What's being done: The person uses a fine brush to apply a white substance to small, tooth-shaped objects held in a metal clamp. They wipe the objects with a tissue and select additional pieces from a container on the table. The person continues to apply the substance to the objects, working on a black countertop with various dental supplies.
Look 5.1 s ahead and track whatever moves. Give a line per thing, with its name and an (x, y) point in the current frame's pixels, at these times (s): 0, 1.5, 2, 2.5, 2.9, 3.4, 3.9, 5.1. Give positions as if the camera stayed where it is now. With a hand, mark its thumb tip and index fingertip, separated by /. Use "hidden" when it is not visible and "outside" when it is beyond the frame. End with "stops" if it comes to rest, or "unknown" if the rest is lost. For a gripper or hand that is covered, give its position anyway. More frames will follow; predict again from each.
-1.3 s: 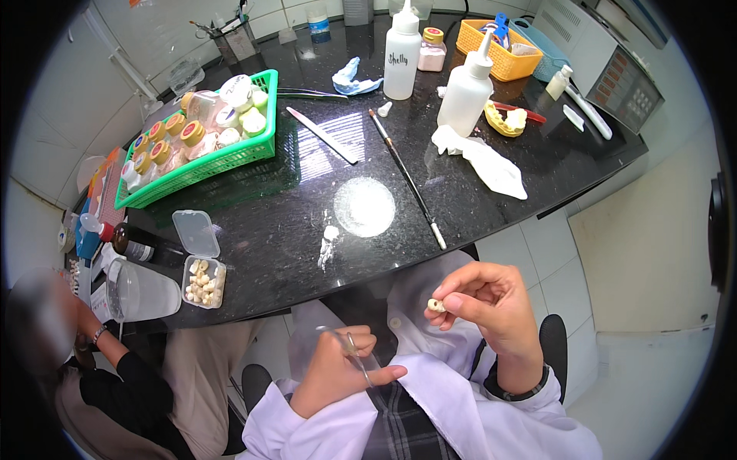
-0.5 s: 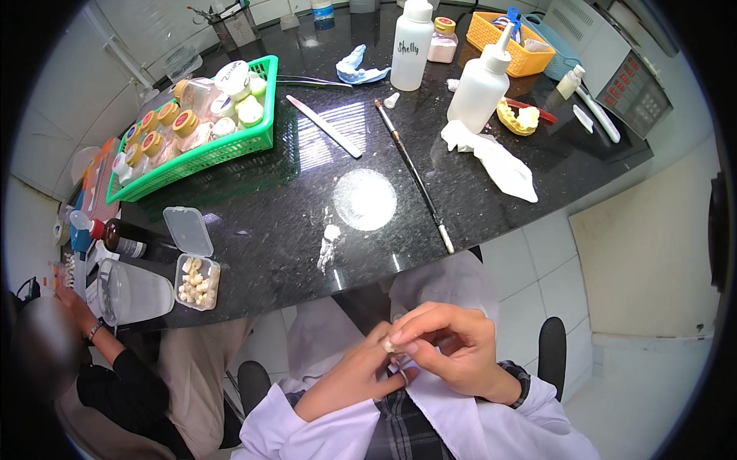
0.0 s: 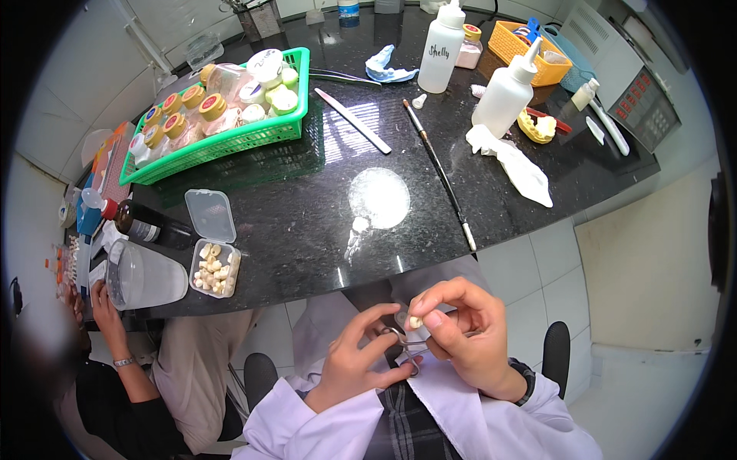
small ivory dental bridge: (416, 321) (452, 311) (448, 311) (435, 317) (391, 309) (388, 307) (381, 303) (362, 335)
metal clamp forceps: (410, 344) (409, 333) (405, 332) (402, 336) (385, 349) (385, 347) (384, 338) (367, 350)
left hand: (411, 363)/(403, 342) (405, 360)/(378, 333) (401, 358)/(375, 332) (402, 360)/(384, 339) (395, 384)/(390, 372) (370, 400)/(413, 379) (367, 401)/(419, 375) (372, 378)/(401, 349)
right hand: (431, 321)/(418, 307) (461, 301)/(451, 298) (457, 304)/(448, 300) (447, 305)/(433, 304) (422, 326)/(407, 316) (379, 361)/(388, 347) (376, 353)/(386, 351) (363, 366)/(372, 350)

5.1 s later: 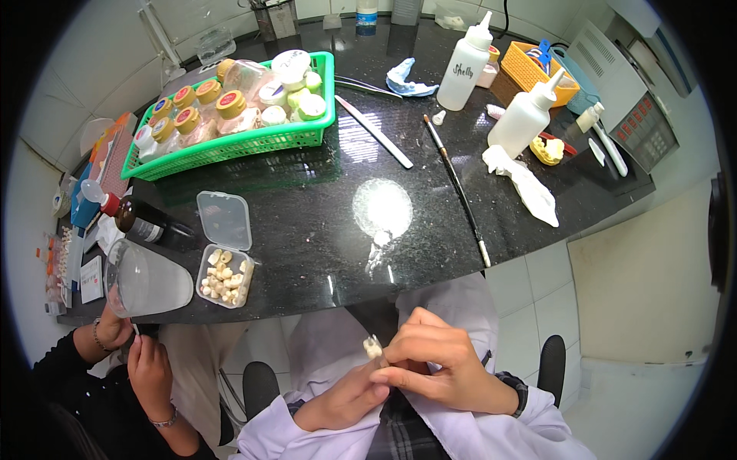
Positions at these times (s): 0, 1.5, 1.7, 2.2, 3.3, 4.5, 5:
small ivory dental bridge: (372, 347) (380, 343) (383, 347) (378, 340) (387, 339) stops
fine black-handled brush: (458, 189) (514, 197) (512, 198) (581, 201) (497, 169) (500, 170) (555, 166)
plain white squeeze bottle: (522, 122) (522, 122) (522, 122) (522, 122) (491, 162) (497, 165) (520, 143)
left hand: (384, 390)/(409, 361) (364, 371)/(376, 384) (365, 370)/(380, 381) (366, 369)/(378, 377) (375, 367)/(383, 376) stops
right hand: (378, 378)/(387, 362) (540, 206)/(513, 184) (515, 189)/(494, 165) (587, 167)/(573, 147) (499, 176)/(477, 153) (503, 181)/(482, 158) (511, 168)/(514, 124)

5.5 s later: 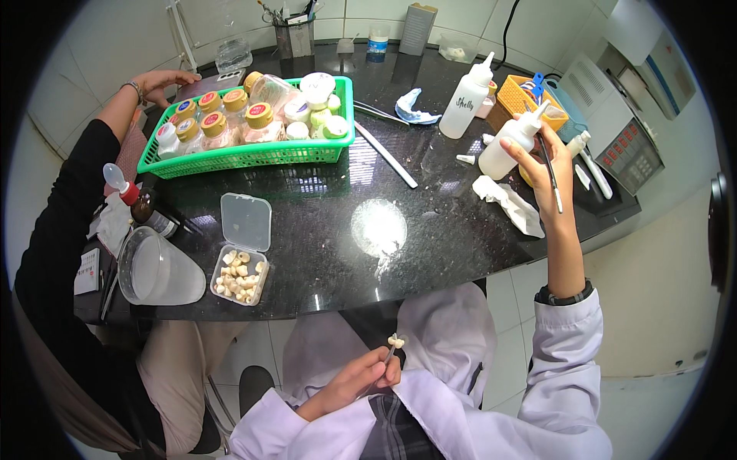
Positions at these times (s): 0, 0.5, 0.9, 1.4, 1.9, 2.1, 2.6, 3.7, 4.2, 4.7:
small ivory dental bridge: (396, 342) (393, 341) (394, 340) (391, 340) (390, 336) (400, 342) (392, 348) (349, 326) (353, 329) (359, 327)
metal clamp forceps: (389, 356) (388, 357) (388, 355) (386, 354) (384, 352) (393, 354) (385, 361) (357, 350) (358, 354) (363, 350)
fine black-handled brush: (546, 155) (600, 226) (482, 251) (499, 214) (513, 229) (543, 244) (546, 278) (525, 229) (524, 225) (496, 240)
left hand: (381, 366)/(386, 377) (380, 366)/(387, 375) (381, 365)/(392, 375) (378, 363)/(389, 374) (377, 361)/(390, 370) (386, 362)/(393, 375) (376, 372)/(390, 375) (352, 351)/(365, 366) (351, 358)/(365, 369) (359, 352)/(369, 367)
right hand: (505, 143)/(516, 120) (617, 238)/(602, 173) (465, 234)/(461, 208) (488, 237)/(485, 203) (503, 246)/(487, 229) (536, 270)/(524, 269) (589, 238)/(548, 218) (464, 219)/(467, 216) (463, 219)/(465, 218) (422, 249)/(424, 242)

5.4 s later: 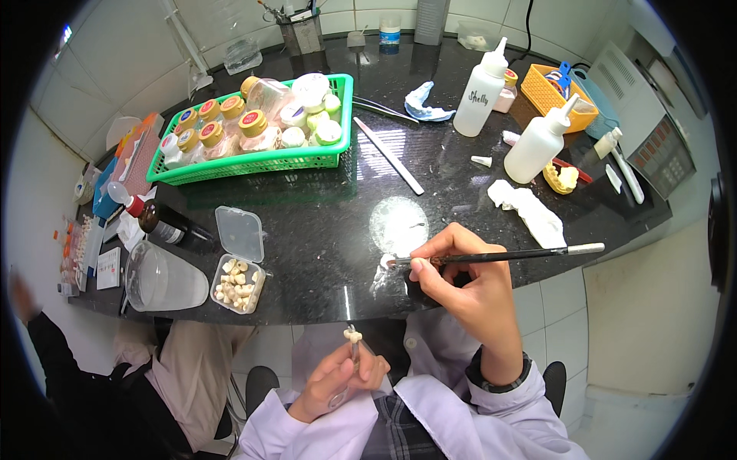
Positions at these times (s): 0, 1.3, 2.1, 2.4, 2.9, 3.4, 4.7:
small ivory dental bridge: (352, 335) (351, 334) (366, 334) (368, 336) (360, 330) (341, 341) (352, 346)
fine black-handled brush: (501, 256) (505, 262) (513, 263) (505, 267) (500, 241) (428, 388) (417, 400)
left hand: (345, 363)/(361, 376) (345, 363)/(361, 376) (356, 365)/(375, 374) (358, 368)/(377, 373) (354, 364)/(368, 373) (345, 368)/(364, 375) (350, 375)/(383, 362)
right hand: (418, 266)/(420, 258) (428, 261)/(429, 252) (430, 264)/(434, 256) (425, 264)/(426, 258) (439, 255)/(443, 253) (391, 385)/(413, 367) (380, 389)/(382, 376)

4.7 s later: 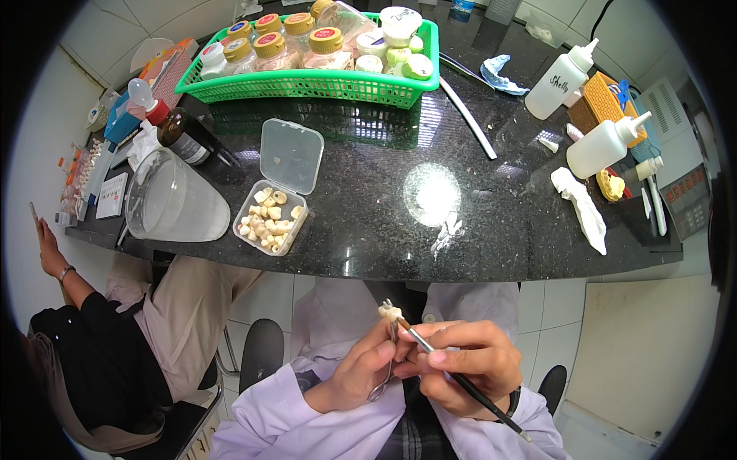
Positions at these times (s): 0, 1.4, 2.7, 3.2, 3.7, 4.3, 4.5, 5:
small ivory dental bridge: (389, 312) (392, 316) (391, 354) (392, 352) (405, 366) (372, 358) (414, 376) (522, 363)
metal clamp forceps: (393, 337) (395, 340) (385, 346) (385, 345) (392, 359) (377, 350) (414, 366) (522, 354)
fine black-handled brush: (463, 382) (478, 377) (482, 385) (480, 382) (502, 371) (479, 397) (517, 401) (581, 397)
left hand: (384, 346)/(419, 334) (387, 349)/(421, 345) (385, 362)/(404, 349) (382, 361)/(404, 347) (399, 366)/(405, 351) (375, 370)/(406, 360) (421, 380)/(444, 357) (533, 373)/(526, 349)
right hand: (419, 365)/(433, 352) (424, 366)/(453, 342) (434, 385)/(460, 367) (438, 387)/(460, 365) (478, 371)/(487, 356) (435, 391)/(459, 377) (469, 400)/(507, 383) (547, 395)/(582, 380)

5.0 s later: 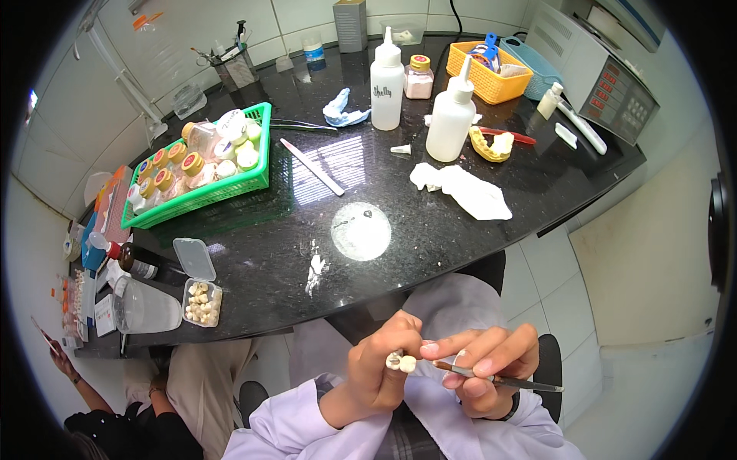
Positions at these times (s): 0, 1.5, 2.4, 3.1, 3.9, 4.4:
small ivory dental bridge: (401, 362) (389, 349) (386, 386) (344, 348) (332, 337) (326, 341)
metal clamp forceps: (397, 354) (387, 339) (386, 375) (338, 342) (325, 332) (319, 334)
fine black-handled brush: (499, 379) (475, 358) (473, 272) (424, 231) (410, 216) (408, 356)
left hand: (409, 369)/(411, 348) (401, 355)/(402, 336) (387, 379)/(392, 377) (349, 352)/(365, 338) (337, 340)/(353, 336) (328, 343)/(351, 336)
right hand: (454, 386)/(483, 363) (432, 378)/(456, 345) (407, 270)/(406, 253) (339, 263)/(342, 254) (344, 257)/(349, 254) (364, 361)/(381, 337)

